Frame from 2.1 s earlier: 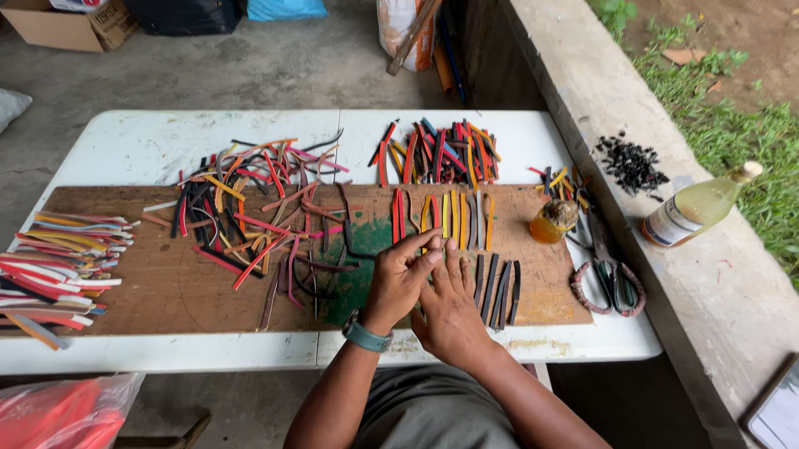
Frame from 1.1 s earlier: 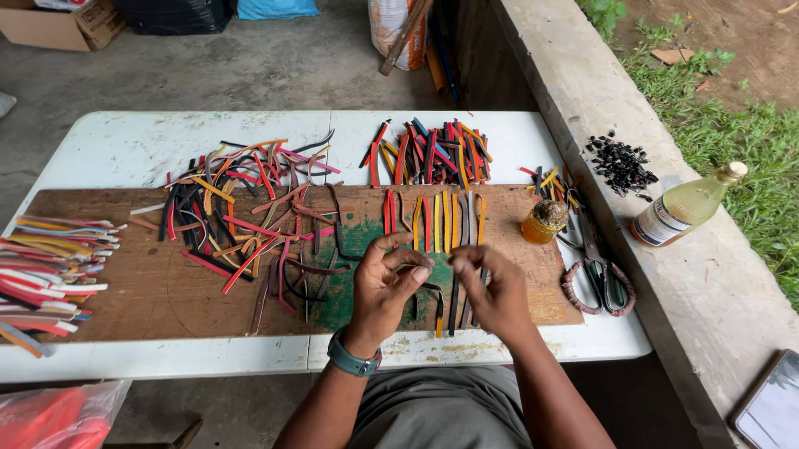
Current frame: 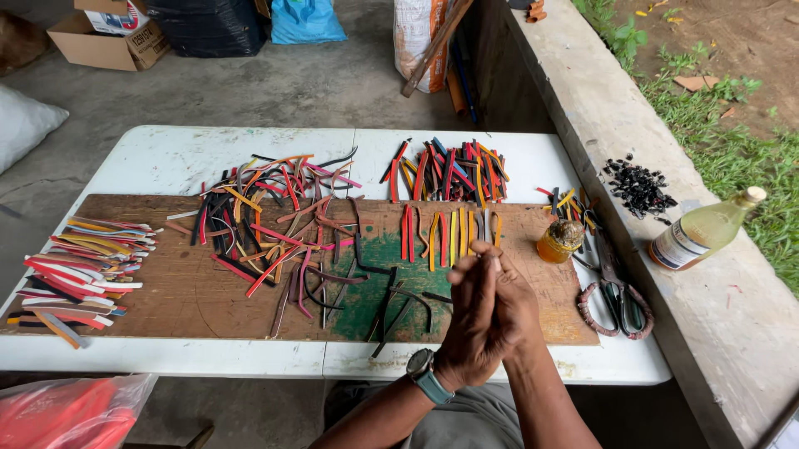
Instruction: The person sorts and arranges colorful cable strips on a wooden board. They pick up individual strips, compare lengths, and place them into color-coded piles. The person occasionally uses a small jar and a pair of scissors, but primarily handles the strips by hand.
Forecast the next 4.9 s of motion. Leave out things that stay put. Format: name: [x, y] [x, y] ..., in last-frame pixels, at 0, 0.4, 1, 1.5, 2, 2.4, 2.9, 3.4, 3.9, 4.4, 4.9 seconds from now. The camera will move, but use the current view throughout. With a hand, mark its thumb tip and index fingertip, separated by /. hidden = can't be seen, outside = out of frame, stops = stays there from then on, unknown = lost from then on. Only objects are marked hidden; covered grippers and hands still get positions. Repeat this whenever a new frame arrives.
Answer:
left hand: [514, 333]/[485, 260] [512, 347]/[472, 264] [510, 340]/[478, 269] [512, 348]/[484, 280] [500, 317]/[485, 269] [538, 353]/[507, 275] [425, 290]/[461, 251] [459, 312]/[445, 257] [515, 366]/[484, 286] [407, 279]/[457, 259] [436, 306]/[503, 288]
right hand: [490, 262]/[474, 248] [502, 244]/[482, 266] [496, 268]/[478, 263] [512, 266]/[486, 287] [519, 269]/[495, 287] [518, 262]/[506, 271] [513, 288]/[495, 280] [519, 288]/[519, 281] [503, 319]/[517, 314] [561, 313]/[564, 332] [498, 346]/[508, 323]

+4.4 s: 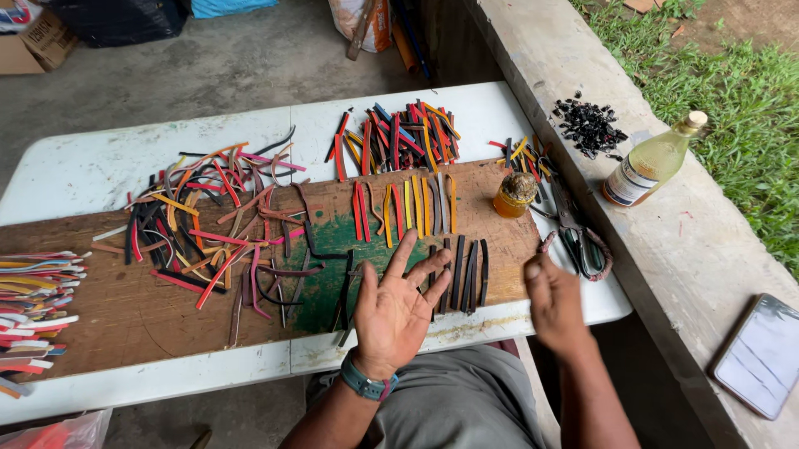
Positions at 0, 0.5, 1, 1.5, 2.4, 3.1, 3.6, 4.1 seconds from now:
left hand: [363, 262]/[416, 231] [394, 287]/[465, 256] [451, 401]/[472, 339] [353, 274]/[351, 262] [337, 252]/[326, 235] [361, 191]/[355, 185] [450, 192]/[444, 196] [457, 194]/[460, 199]
right hand: [531, 269]/[536, 287] [470, 312]/[478, 288] [472, 334]/[460, 320] [565, 255]/[574, 236] [520, 264]/[520, 244] [533, 256]/[524, 248] [514, 260]/[526, 236] [513, 258]/[517, 241]

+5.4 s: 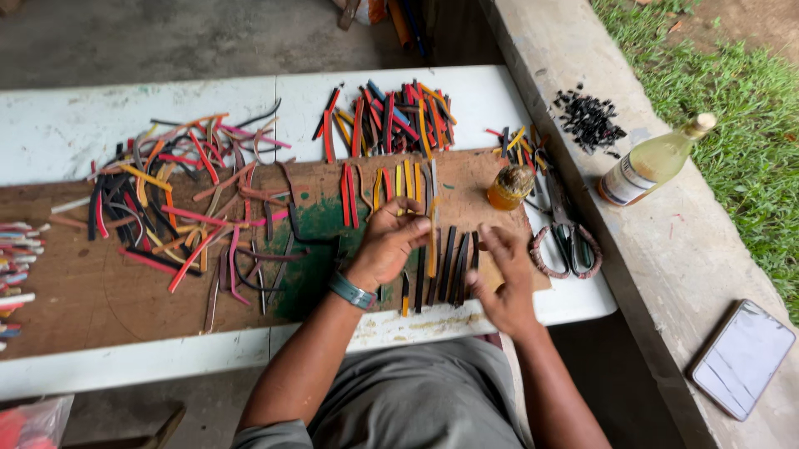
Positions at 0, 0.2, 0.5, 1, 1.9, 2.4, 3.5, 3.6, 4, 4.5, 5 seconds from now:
yellow-orange strip: [432, 241] [349, 260] [274, 300] [289, 297] [229, 289] [196, 305] [259, 276] [268, 265] [261, 256] [246, 247] [380, 258]
black strip: [301, 239] [301, 239] [301, 239] [301, 239] [301, 239] [301, 239] [301, 239] [301, 239] [310, 236] [351, 223] [398, 257]
left hand: [423, 222]/[420, 211] [339, 251]/[331, 235] [274, 295]/[270, 280] [293, 299]/[288, 277] [232, 282]/[224, 266] [191, 290]/[180, 278] [252, 272]/[245, 263] [261, 257]/[254, 249] [249, 250]/[241, 244] [251, 250]/[248, 240] [391, 252]/[393, 248]
right hand: [467, 273]/[483, 230] [501, 259]/[508, 254] [487, 260]/[489, 258] [507, 262]/[515, 259] [366, 258]/[367, 241] [290, 283]/[290, 278] [337, 230]/[326, 224] [336, 233]/[325, 228] [317, 244]/[318, 237] [339, 225]/[336, 221] [407, 247]/[416, 217]

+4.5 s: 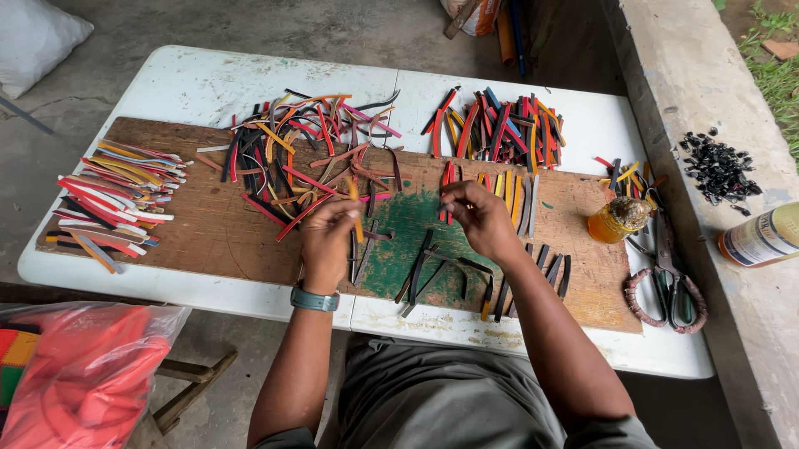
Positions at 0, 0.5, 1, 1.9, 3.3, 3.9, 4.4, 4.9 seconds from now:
yellow-orange strip: [356, 210] [487, 246] [490, 263] [489, 278] [495, 276] [494, 275] [495, 265] [493, 271]
black strip: [446, 210] [513, 253] [517, 271] [506, 275] [523, 266] [525, 265] [522, 262] [518, 264]
left hand: [356, 214]/[357, 203] [501, 243]/[499, 240] [491, 247]/[495, 235] [489, 290]/[509, 237] [495, 297]/[500, 228] [497, 290]/[492, 223] [498, 287]/[492, 214] [488, 294]/[492, 216]
right hand: [445, 207]/[443, 203] [517, 242]/[533, 214] [518, 280]/[512, 257] [493, 315]/[504, 253] [506, 306]/[524, 248] [507, 300]/[530, 251] [510, 304]/[518, 261] [502, 304]/[520, 257]

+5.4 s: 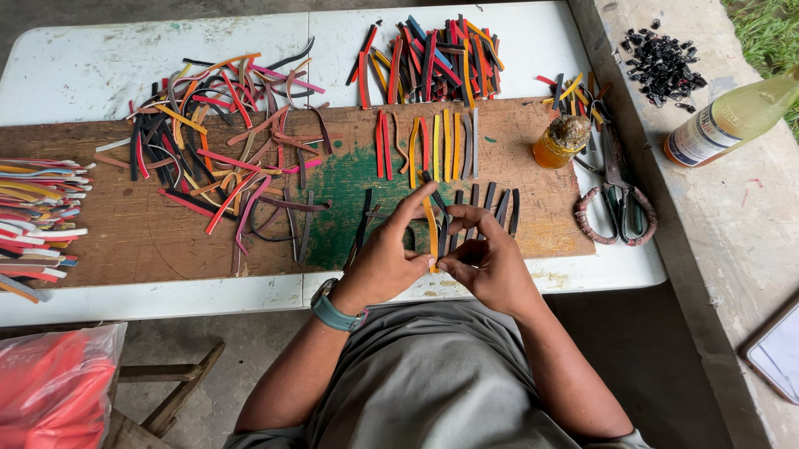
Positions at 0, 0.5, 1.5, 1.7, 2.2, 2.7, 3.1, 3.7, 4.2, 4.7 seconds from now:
yellow-orange strip: [433, 232] [429, 230] [431, 231] [429, 232] [434, 223] [428, 241] [425, 236] [419, 244] [425, 243] [422, 249]
black strip: [444, 221] [439, 230] [440, 220] [438, 221] [436, 222] [435, 237] [434, 238] stops
left hand: [432, 255]/[433, 179] [425, 234]/[403, 166] [427, 238]/[408, 189] [427, 238]/[408, 190] [428, 233]/[409, 179] [425, 227]/[404, 172] [423, 225]/[407, 184] [422, 230]/[407, 188] [419, 227]/[405, 194] [416, 232]/[404, 202]
right hand: [442, 264]/[452, 208] [439, 256]/[454, 187] [443, 242]/[460, 194] [443, 243]/[458, 196] [439, 243]/[447, 194] [439, 222]/[437, 203] [441, 226]/[441, 213] [437, 239]/[438, 212] [438, 234]/[445, 208] [433, 244]/[441, 211]

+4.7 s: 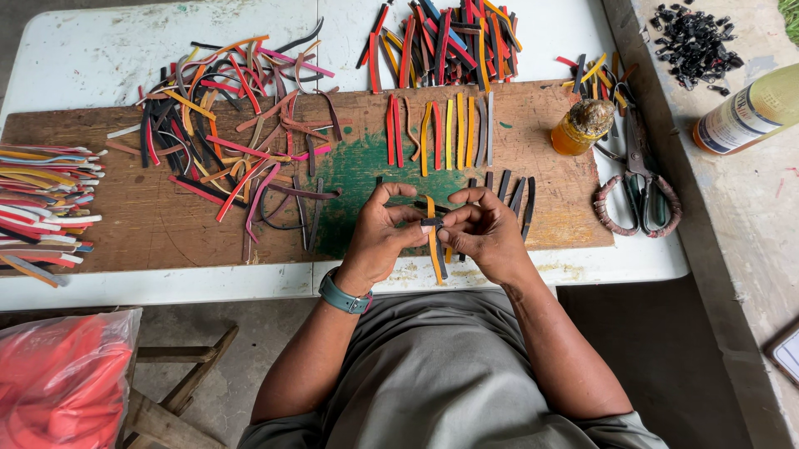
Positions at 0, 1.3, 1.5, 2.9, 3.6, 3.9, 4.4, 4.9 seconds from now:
yellow-orange strip: [433, 241] [435, 232] [433, 231] [430, 232] [441, 231] [441, 228] [439, 223] [434, 227]
left hand: [426, 224]/[414, 193] [432, 217]/[417, 187] [431, 217]/[416, 189] [429, 220]/[415, 201] [441, 211]/[433, 179] [437, 204]/[437, 175] [437, 201]/[427, 182] [429, 197]/[411, 180]
right hand: [444, 235]/[453, 202] [449, 222]/[450, 197] [449, 219]/[455, 193] [445, 223]/[455, 199] [453, 218]/[454, 203] [456, 210]/[456, 202] stops

